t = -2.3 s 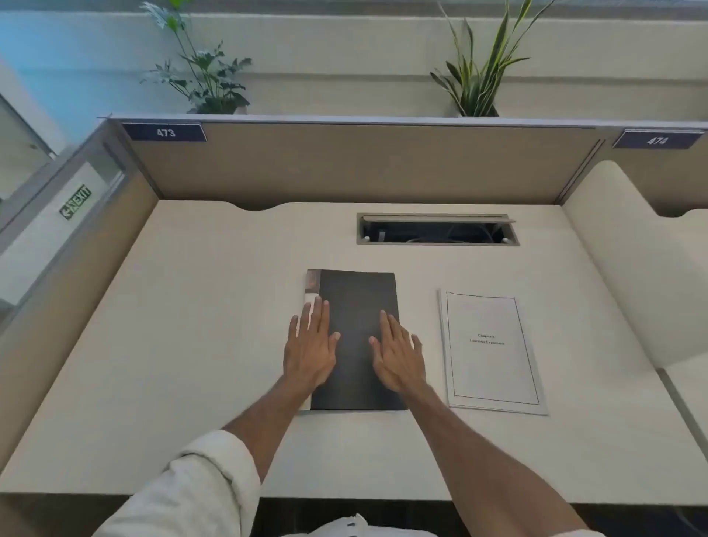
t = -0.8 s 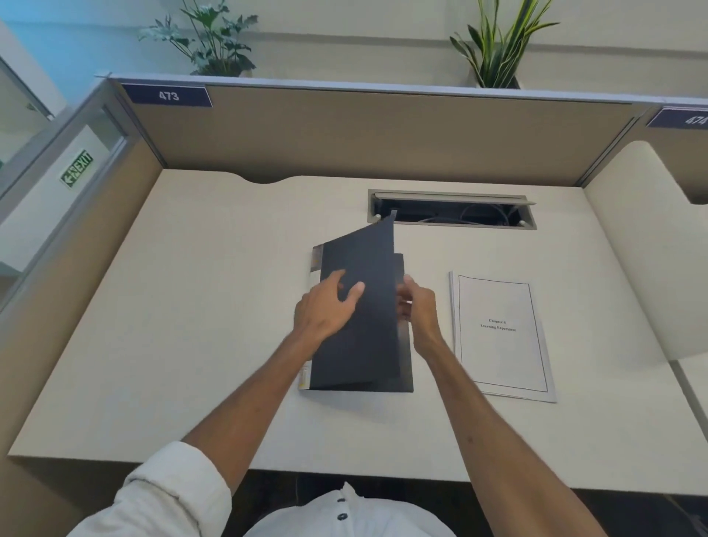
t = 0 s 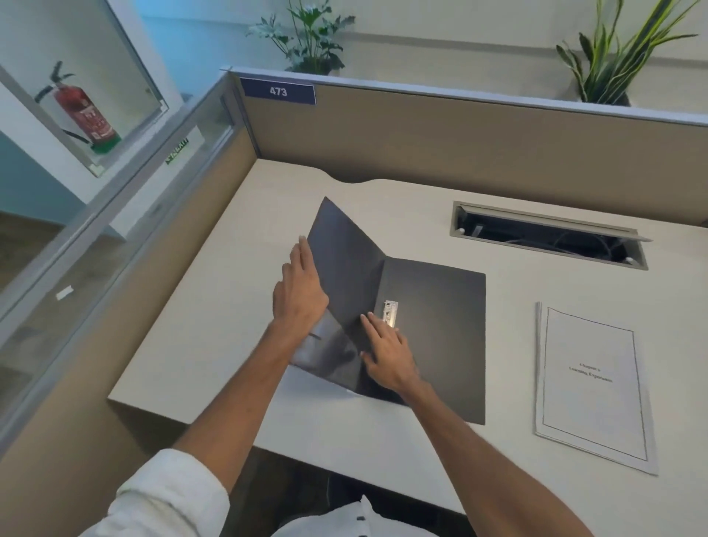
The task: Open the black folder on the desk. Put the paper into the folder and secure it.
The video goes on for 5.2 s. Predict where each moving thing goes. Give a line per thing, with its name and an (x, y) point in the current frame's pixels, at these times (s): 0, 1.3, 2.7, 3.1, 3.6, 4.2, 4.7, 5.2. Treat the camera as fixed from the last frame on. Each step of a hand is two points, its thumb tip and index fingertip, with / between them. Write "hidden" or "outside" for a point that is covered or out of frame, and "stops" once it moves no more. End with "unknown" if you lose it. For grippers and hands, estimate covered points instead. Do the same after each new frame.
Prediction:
black folder: (393, 327) (375, 322) stops
left hand: (317, 285)/(300, 237) (388, 332)/(379, 291) (391, 291)/(397, 287) (378, 302)/(394, 276) (406, 297)/(407, 272) (536, 357)/(535, 331) (554, 374)/(537, 359) (553, 376)/(538, 353)
right hand: (364, 350)/(365, 313) (421, 342)/(433, 308) (421, 340)/(434, 309) (421, 339)/(434, 309) (438, 338)/(447, 307) (599, 390)/(608, 363) (647, 405)/(663, 407) (650, 398)/(649, 395)

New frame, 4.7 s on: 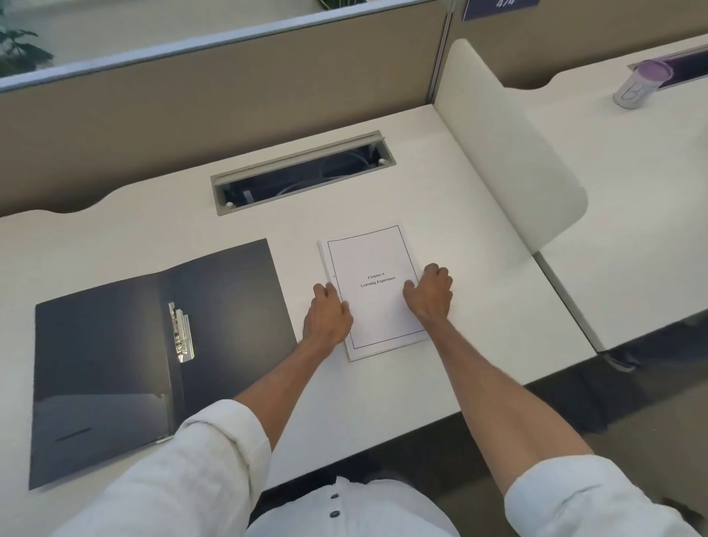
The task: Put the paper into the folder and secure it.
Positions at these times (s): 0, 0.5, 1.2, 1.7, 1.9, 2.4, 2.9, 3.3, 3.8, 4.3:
stack of white printed paper: (376, 290) (377, 287) (306, 290) (237, 322) (232, 326) (232, 319) (224, 325) stops
left hand: (340, 303)/(329, 296) (341, 306)/(327, 290) (258, 316)/(260, 308) (172, 372)/(181, 356) (166, 375)/(182, 359) (164, 368)/(178, 356) (163, 371)/(175, 360) (165, 378)/(177, 367) (169, 387)/(179, 394) (179, 382)/(175, 375)
right hand: (414, 286)/(428, 279) (413, 280)/(416, 275) (337, 281)/(337, 269) (264, 312)/(271, 297) (259, 315)/(269, 302) (265, 314)/(273, 297) (256, 316)/(261, 304) (262, 305)/(277, 301) (266, 308)/(274, 303) (269, 302)/(275, 299)

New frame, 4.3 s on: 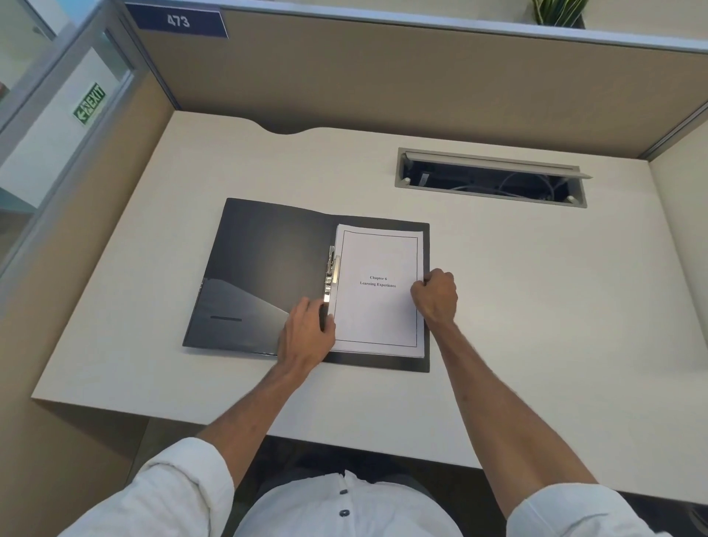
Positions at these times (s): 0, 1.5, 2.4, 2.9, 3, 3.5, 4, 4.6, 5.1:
left hand: (329, 318)/(324, 311) (349, 351)/(346, 296) (323, 324)/(327, 320) (325, 329)/(330, 325) (326, 328)/(330, 324) (316, 313)/(318, 307) (320, 267)/(319, 246) (324, 257)/(330, 239) (325, 263)/(330, 259)
right hand: (427, 287)/(429, 286) (384, 237)/(378, 226) (428, 302)/(425, 297) (427, 301)/(425, 294) (428, 301)/(426, 295) (421, 292)/(426, 282) (366, 300)/(368, 264) stops

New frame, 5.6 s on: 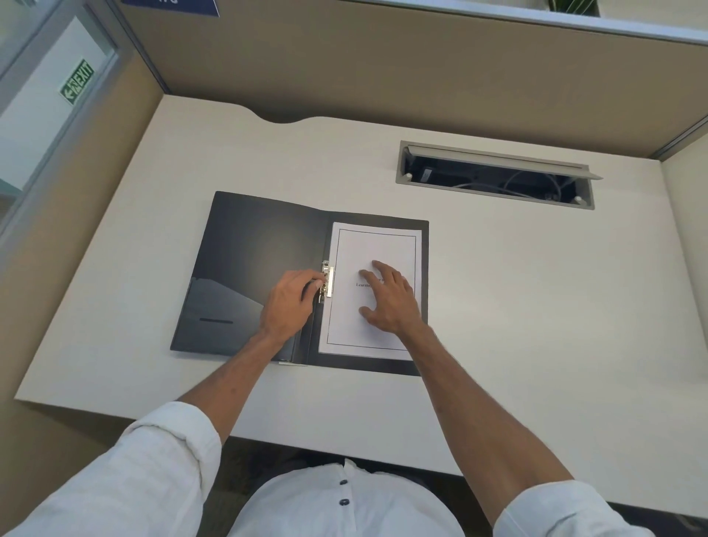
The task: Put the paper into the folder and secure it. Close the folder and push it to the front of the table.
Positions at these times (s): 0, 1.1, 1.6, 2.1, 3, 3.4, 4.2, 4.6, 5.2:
black folder: (310, 283) (310, 283) (310, 283) (310, 283) (306, 282) (327, 286) (388, 295) (383, 295) (371, 287)
left hand: (316, 282)/(320, 279) (322, 295)/(309, 260) (324, 296)/(311, 260) (292, 289)/(287, 260) (184, 266)/(190, 256) (256, 263)/(271, 239) (362, 320)/(356, 285) (347, 315)/(341, 279) (341, 307)/(328, 271)
right hand: (361, 306)/(364, 269) (361, 307)/(365, 270) (361, 307)/(364, 270) (362, 306)/(364, 270) (285, 310)/(281, 275) (305, 264)/(302, 258) (443, 305)/(449, 285) (427, 324)/(428, 300) (372, 319)/(390, 279)

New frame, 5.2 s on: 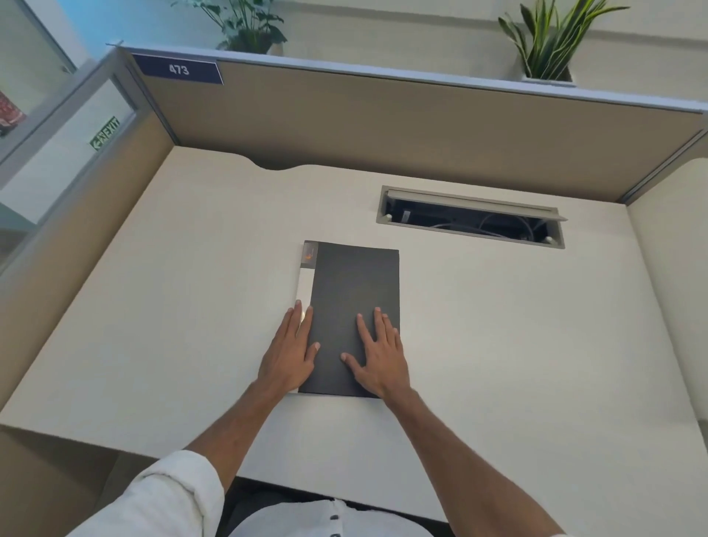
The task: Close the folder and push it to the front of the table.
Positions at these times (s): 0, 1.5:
black folder: (347, 319) (324, 217)
left hand: (315, 338)/(304, 302) (296, 233)/(291, 205)
right hand: (344, 349)/(364, 311) (316, 238)/(337, 213)

